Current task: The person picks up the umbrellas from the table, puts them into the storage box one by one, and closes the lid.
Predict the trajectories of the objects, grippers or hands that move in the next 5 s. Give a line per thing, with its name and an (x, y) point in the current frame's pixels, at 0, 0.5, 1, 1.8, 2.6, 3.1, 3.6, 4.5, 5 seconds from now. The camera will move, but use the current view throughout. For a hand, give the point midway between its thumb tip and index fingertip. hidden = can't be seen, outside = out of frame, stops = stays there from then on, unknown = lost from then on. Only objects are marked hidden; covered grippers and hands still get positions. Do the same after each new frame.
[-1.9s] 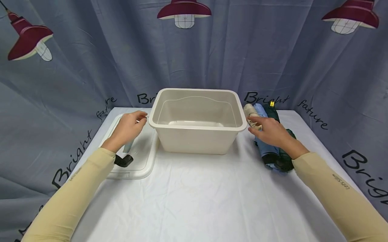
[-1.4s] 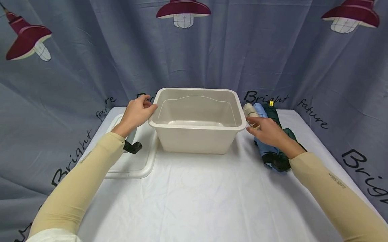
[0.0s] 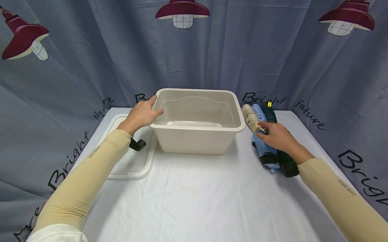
light blue folded umbrella: (265, 151) (265, 151) (265, 150) (264, 151) (263, 151) (262, 150) (261, 145) (258, 128) (257, 116)
right hand: (262, 130) (265, 136) (263, 137) (261, 138) (260, 139) (259, 137) (259, 131) (256, 111) (255, 98)

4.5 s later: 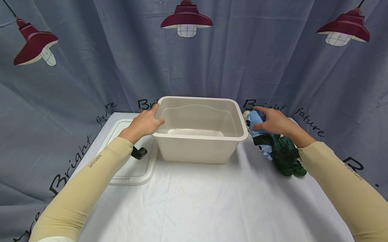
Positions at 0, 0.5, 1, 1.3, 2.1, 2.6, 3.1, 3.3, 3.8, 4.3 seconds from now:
light blue folded umbrella: (259, 133) (259, 121) (252, 112) (246, 109) (221, 109) (205, 113) (191, 118) (187, 122) (180, 128) (178, 129)
right hand: (257, 117) (257, 104) (249, 93) (243, 89) (219, 93) (203, 98) (189, 107) (185, 115) (180, 124) (179, 128)

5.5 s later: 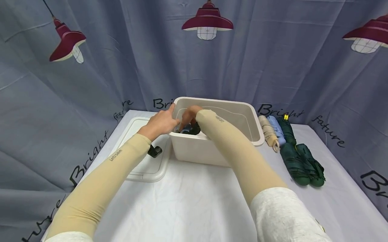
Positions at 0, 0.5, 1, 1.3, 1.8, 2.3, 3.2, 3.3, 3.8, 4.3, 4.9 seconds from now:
right hand: (186, 129) (188, 130) (190, 125) (193, 122) (202, 116) (216, 117) (242, 123) (245, 123) (265, 123) (280, 128) (291, 138)

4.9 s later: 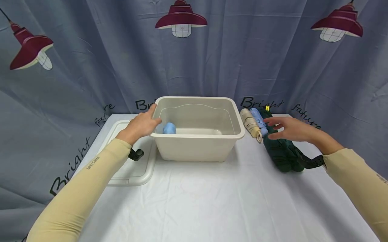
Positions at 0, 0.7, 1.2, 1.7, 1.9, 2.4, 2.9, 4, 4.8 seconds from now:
dark green folded umbrella: (277, 153) (277, 153) (277, 153) (275, 153) (275, 154) (274, 154) (274, 154) (273, 139) (257, 121)
right hand: (269, 129) (273, 137) (274, 141) (275, 143) (274, 144) (273, 145) (274, 144) (274, 127) (257, 106)

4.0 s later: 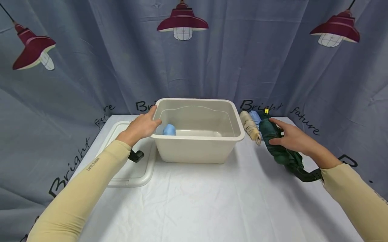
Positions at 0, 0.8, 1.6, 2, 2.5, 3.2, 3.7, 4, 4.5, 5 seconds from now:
dark green folded umbrella: (273, 141) (258, 122) (219, 111) (205, 114) (194, 120) (186, 126) (184, 129) (182, 131) (181, 131) (179, 132)
right hand: (273, 129) (257, 109) (217, 100) (204, 106) (192, 118) (186, 126) (184, 129) (182, 131) (182, 134) (181, 132)

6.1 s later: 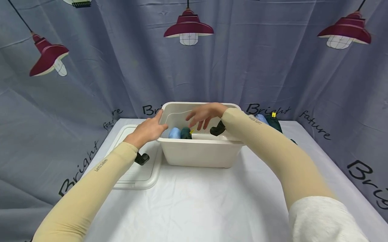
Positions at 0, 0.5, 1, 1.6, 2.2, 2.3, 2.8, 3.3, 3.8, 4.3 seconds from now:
right hand: (192, 123) (200, 121) (214, 117) (235, 115) (255, 115) (258, 116) (270, 119) (278, 124) (284, 131) (290, 136)

